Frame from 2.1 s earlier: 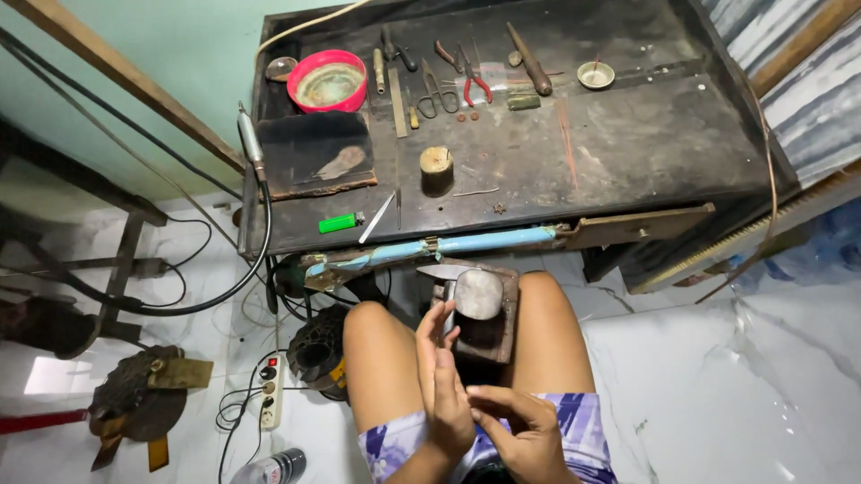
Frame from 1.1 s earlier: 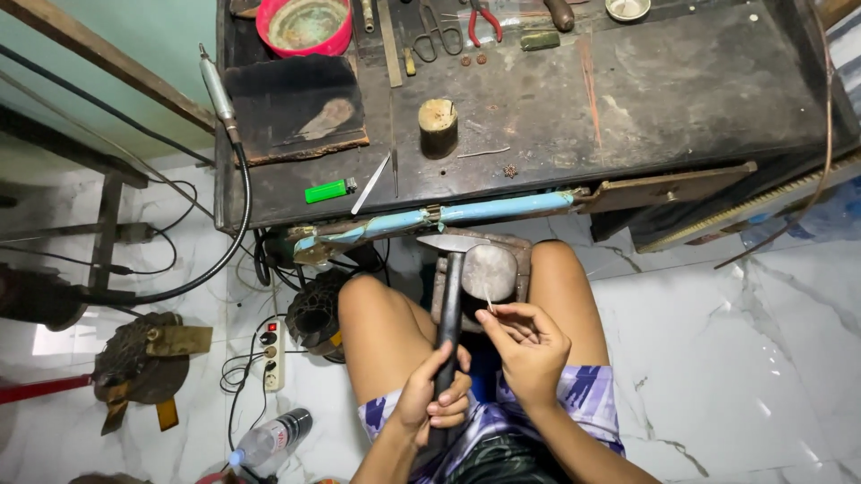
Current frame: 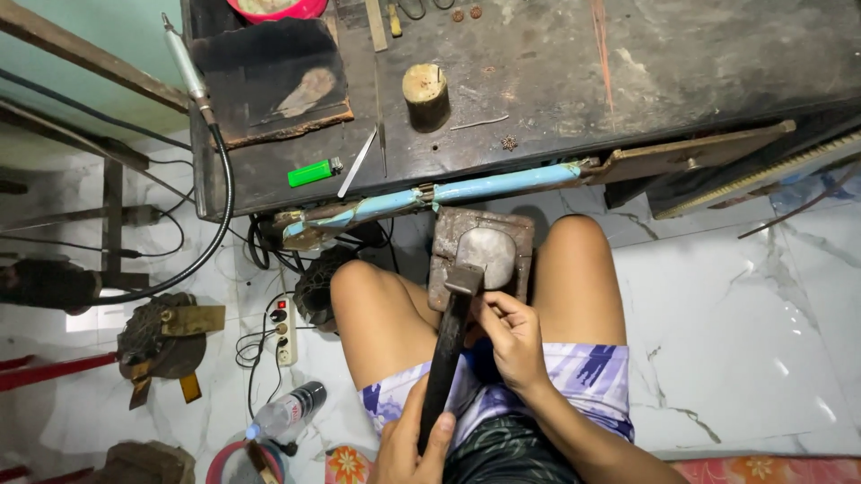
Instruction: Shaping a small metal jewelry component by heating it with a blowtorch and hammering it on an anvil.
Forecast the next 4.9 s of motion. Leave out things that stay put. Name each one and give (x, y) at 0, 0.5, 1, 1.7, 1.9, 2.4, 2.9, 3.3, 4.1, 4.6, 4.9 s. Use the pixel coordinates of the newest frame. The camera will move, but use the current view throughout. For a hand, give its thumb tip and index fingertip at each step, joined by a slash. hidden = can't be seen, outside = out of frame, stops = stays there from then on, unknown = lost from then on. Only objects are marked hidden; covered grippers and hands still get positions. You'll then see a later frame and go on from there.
black-handled hammer: (448, 344) (452, 331) (456, 327) (443, 330) (439, 333) (427, 325) (427, 317) (417, 307) (416, 313) (410, 323) (395, 316)
left hand: (445, 419)/(438, 372) (433, 422)/(436, 377) (427, 419)/(432, 376) (432, 420)/(432, 378) (433, 440)/(426, 387) (431, 417)/(432, 374) (434, 414)/(434, 370) (423, 414)/(428, 371) (430, 397)/(446, 386) (432, 387)/(435, 357) (416, 394)/(423, 351)
right hand: (480, 308)/(465, 309) (474, 302)/(469, 319) (473, 299)/(463, 305) (469, 298)/(464, 315) (471, 305)/(461, 304) (467, 295)/(462, 312) (473, 298)/(472, 320) (474, 301)/(464, 307) (494, 308)/(475, 304) (479, 316)/(478, 308) (479, 308)/(475, 306)

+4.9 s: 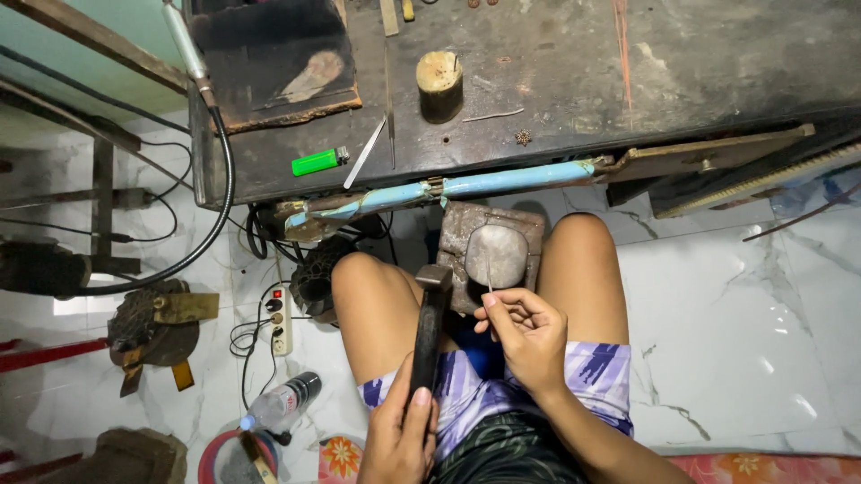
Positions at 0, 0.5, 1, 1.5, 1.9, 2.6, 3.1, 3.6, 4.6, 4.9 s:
black-handled hammer: (428, 342) (461, 333) (450, 344) (456, 339) (460, 340) (458, 333) (460, 326) (432, 343) stops
small thin metal strip: (488, 276) (485, 274) (481, 273) (484, 265) (487, 258) hidden hidden (487, 273) (490, 285) (484, 281)
left hand: (422, 393)/(429, 347) (449, 401)/(454, 347) (445, 420)/(436, 360) (449, 401)/(450, 352) (450, 412)/(446, 358) (449, 400)/(450, 347) (448, 397)/(452, 345) (433, 392)/(434, 348) (436, 381)/(444, 354) (436, 382)/(448, 360)
right hand: (488, 304)/(485, 303) (482, 299)/(473, 308) (483, 300)/(473, 308) (483, 297)/(472, 305) (485, 295)/(472, 302) (487, 298)/(474, 307) (490, 302)/(477, 310) (488, 300)/(478, 301) (491, 315)/(503, 303) (480, 306)/(490, 298)

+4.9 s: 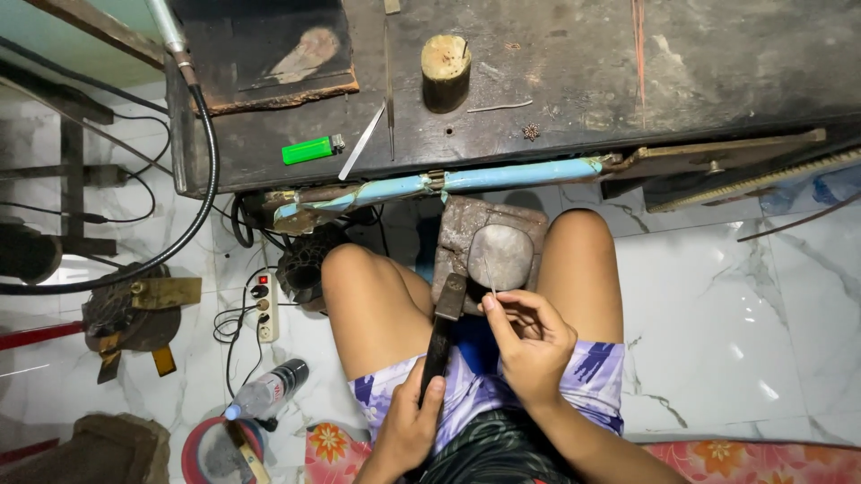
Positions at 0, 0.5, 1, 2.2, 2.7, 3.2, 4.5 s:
black-handled hammer: (440, 343) (445, 336) (436, 349) (425, 350) (434, 344) (432, 341) (419, 337)
small thin metal strip: (492, 281) (493, 283) (495, 279) (450, 302) (453, 307) (455, 312) (454, 299)
left hand: (439, 382)/(449, 358) (447, 377)/(460, 359) (437, 383)/(438, 335) (425, 390)/(435, 341) (431, 382)/(443, 344) (432, 387)/(444, 349) (416, 374)/(420, 333)
right hand: (488, 307)/(498, 299) (486, 312)/(497, 299) (500, 303)/(490, 303) (451, 323)/(445, 332) (454, 324)/(447, 330) (455, 322)/(449, 334) (459, 318)/(449, 318)

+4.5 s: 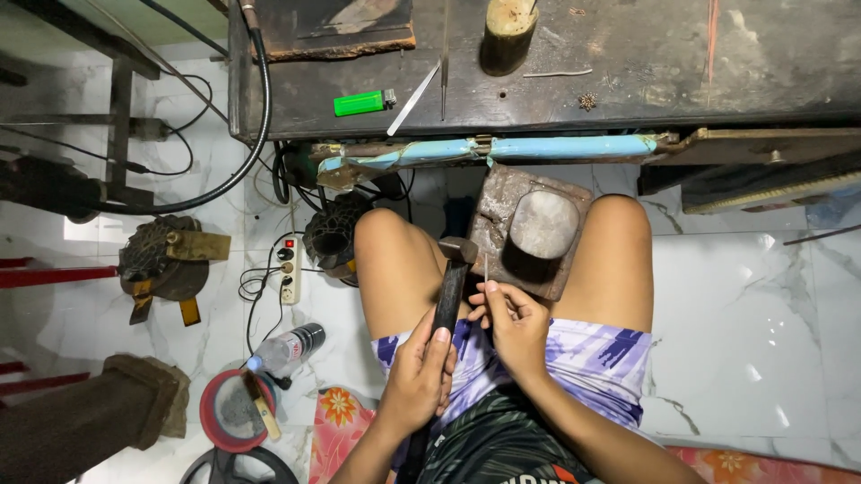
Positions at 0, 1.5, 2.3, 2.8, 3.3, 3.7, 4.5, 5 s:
black-handled hammer: (449, 300) (446, 297) (467, 306) (467, 307) (466, 305) (467, 305) (460, 300) (462, 296)
small thin metal strip: (486, 269) hidden hidden hidden hidden hidden (540, 248) (539, 252)
left hand: (445, 334)/(450, 298) (443, 333)/(448, 296) (459, 355)/(467, 307) (462, 346)/(473, 310) (459, 349)/(467, 304) (461, 348)/(471, 306) (454, 329)/(464, 297) (455, 326)/(465, 294)
right hand: (489, 288)/(478, 288) (485, 293)/(488, 275) (486, 292)/(480, 288) (485, 293)/(479, 289) (484, 291)/(478, 287) (485, 291)/(479, 290) (542, 266)/(570, 256) (525, 293)/(558, 276)

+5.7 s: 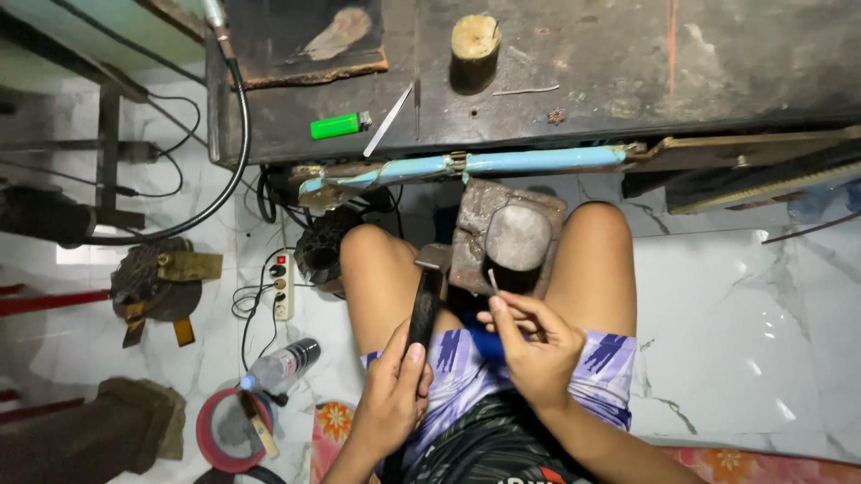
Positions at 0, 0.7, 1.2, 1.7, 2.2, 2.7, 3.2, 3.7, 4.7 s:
black-handled hammer: (424, 311) (440, 314) (449, 316) (450, 317) (433, 298) (472, 278) (470, 281) (479, 260) (479, 260)
small thin metal strip: (492, 281) (469, 288) (470, 292) (471, 291) (506, 282) (550, 271) (527, 292) (504, 319) (504, 311)
left hand: (420, 349)/(430, 312) (431, 356)/(447, 321) (441, 356)/(454, 326) (443, 355)/(452, 323) (437, 315)/(451, 297) (486, 300)/(483, 323) (464, 323)/(457, 286) (485, 338)/(482, 332) (475, 324)/(472, 312)
right hand: (494, 306)/(500, 298) (468, 307)/(474, 310) (468, 307)/(471, 312) (469, 307)/(472, 310) (488, 323)/(491, 300) (549, 301)/(548, 280) (533, 311)/(529, 293) (527, 320)/(529, 305) (535, 320)/(541, 302)

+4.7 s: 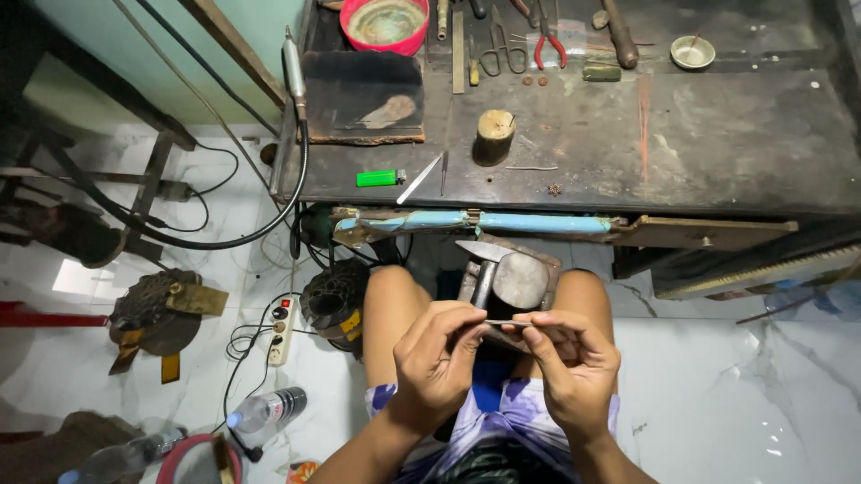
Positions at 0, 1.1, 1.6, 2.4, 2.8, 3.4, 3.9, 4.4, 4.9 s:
small thin metal strip: (506, 323) (508, 330) (517, 325) (514, 295) (514, 294) (521, 292) stops
left hand: (484, 326)/(482, 313) (486, 330)/(485, 319) (506, 347)/(497, 336) (509, 326)/(499, 320) (520, 321)/(505, 315) (515, 325)/(516, 323) (507, 324)/(514, 313) (499, 324)/(510, 313) (517, 329)/(509, 315)
right hand: (529, 339)/(535, 322) (534, 344)/(539, 331) (536, 335)/(543, 298) (534, 300)/(535, 254) (531, 301)/(532, 256) (524, 312)/(531, 272) (540, 300)/(537, 259) stops

